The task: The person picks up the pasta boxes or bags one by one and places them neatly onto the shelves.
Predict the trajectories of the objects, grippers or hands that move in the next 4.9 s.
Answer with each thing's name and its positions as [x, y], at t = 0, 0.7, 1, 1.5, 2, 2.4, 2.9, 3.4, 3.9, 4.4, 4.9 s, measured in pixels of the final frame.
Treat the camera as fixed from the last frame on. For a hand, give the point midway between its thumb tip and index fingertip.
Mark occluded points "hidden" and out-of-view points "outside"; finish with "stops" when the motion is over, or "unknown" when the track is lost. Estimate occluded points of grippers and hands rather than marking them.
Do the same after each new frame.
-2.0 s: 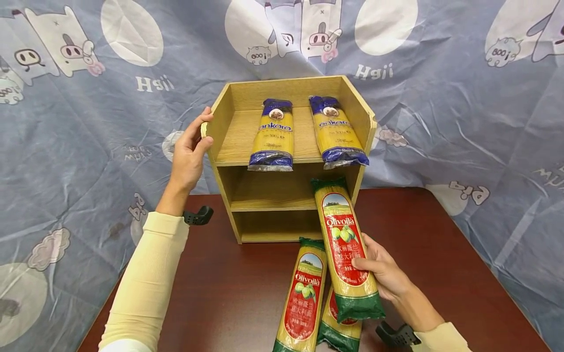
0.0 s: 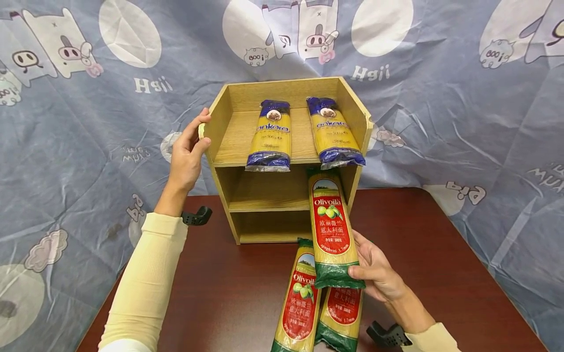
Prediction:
green and red Olivoila spaghetti bag: [331, 226] [332, 225] [331, 222] [329, 207] [327, 189] [326, 189] [328, 190] [328, 190] [325, 183] [325, 177] [323, 177]
right hand: [350, 247] [353, 249] [347, 250] [349, 239] [349, 221] [351, 225] [355, 246] [340, 243] [336, 234] [333, 221] [333, 223]

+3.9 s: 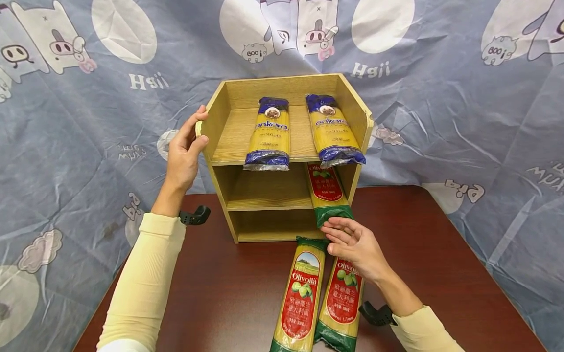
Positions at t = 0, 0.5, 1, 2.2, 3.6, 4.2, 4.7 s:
green and red Olivoila spaghetti bag: [345, 291] [345, 291] [345, 291] [345, 291] [345, 291] [349, 294] [355, 298]
right hand: [335, 233] [332, 220] [332, 222] [362, 269] [354, 297] [353, 302] [356, 304]

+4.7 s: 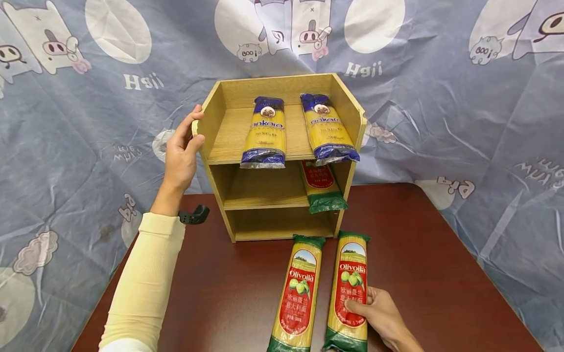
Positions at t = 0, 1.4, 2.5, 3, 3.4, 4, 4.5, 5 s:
green and red Olivoila spaghetti bag: [351, 292] [323, 280] [297, 225] [295, 214] [292, 214] [290, 217] [290, 221] [289, 205]
right hand: [352, 299] [326, 290] [300, 235] [299, 221] [300, 226] [309, 232] [300, 252] [301, 234]

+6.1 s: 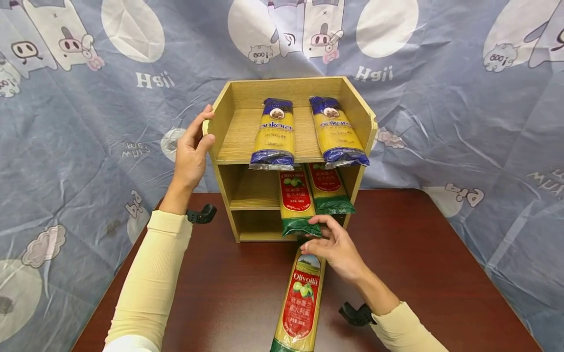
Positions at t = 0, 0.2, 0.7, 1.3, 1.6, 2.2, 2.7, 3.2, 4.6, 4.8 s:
green and red Olivoila spaghetti bag: [295, 191] [296, 190] [296, 192] [294, 183] stops
right hand: [314, 235] [313, 244] [299, 248] [295, 236] [294, 228] [295, 224] [303, 241] [320, 272] [316, 299] [308, 308]

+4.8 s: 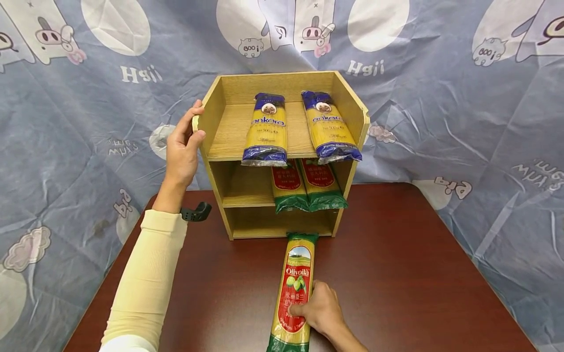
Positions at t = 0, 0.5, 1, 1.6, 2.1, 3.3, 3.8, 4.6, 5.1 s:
green and red Olivoila spaghetti bag: [294, 295] [293, 300] [287, 312] [281, 306] [265, 270] [247, 216] [246, 213] [247, 213] [249, 217]
right hand: [303, 302] [301, 307] [294, 318] [287, 315] [269, 270] [253, 218] [254, 212] [259, 213] [266, 224]

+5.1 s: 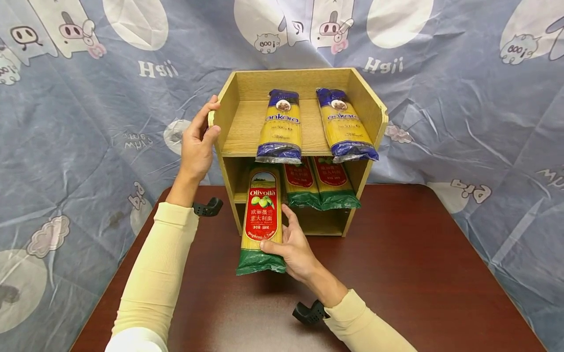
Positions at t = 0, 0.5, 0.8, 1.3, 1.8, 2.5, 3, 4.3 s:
green and red Olivoila spaghetti bag: [261, 214] [261, 215] [260, 215] [261, 203] [259, 186] [260, 181] [261, 182] [264, 171]
right hand: [278, 222] [266, 238] [267, 239] [269, 226] [270, 210] [272, 208] [270, 232] [260, 210]

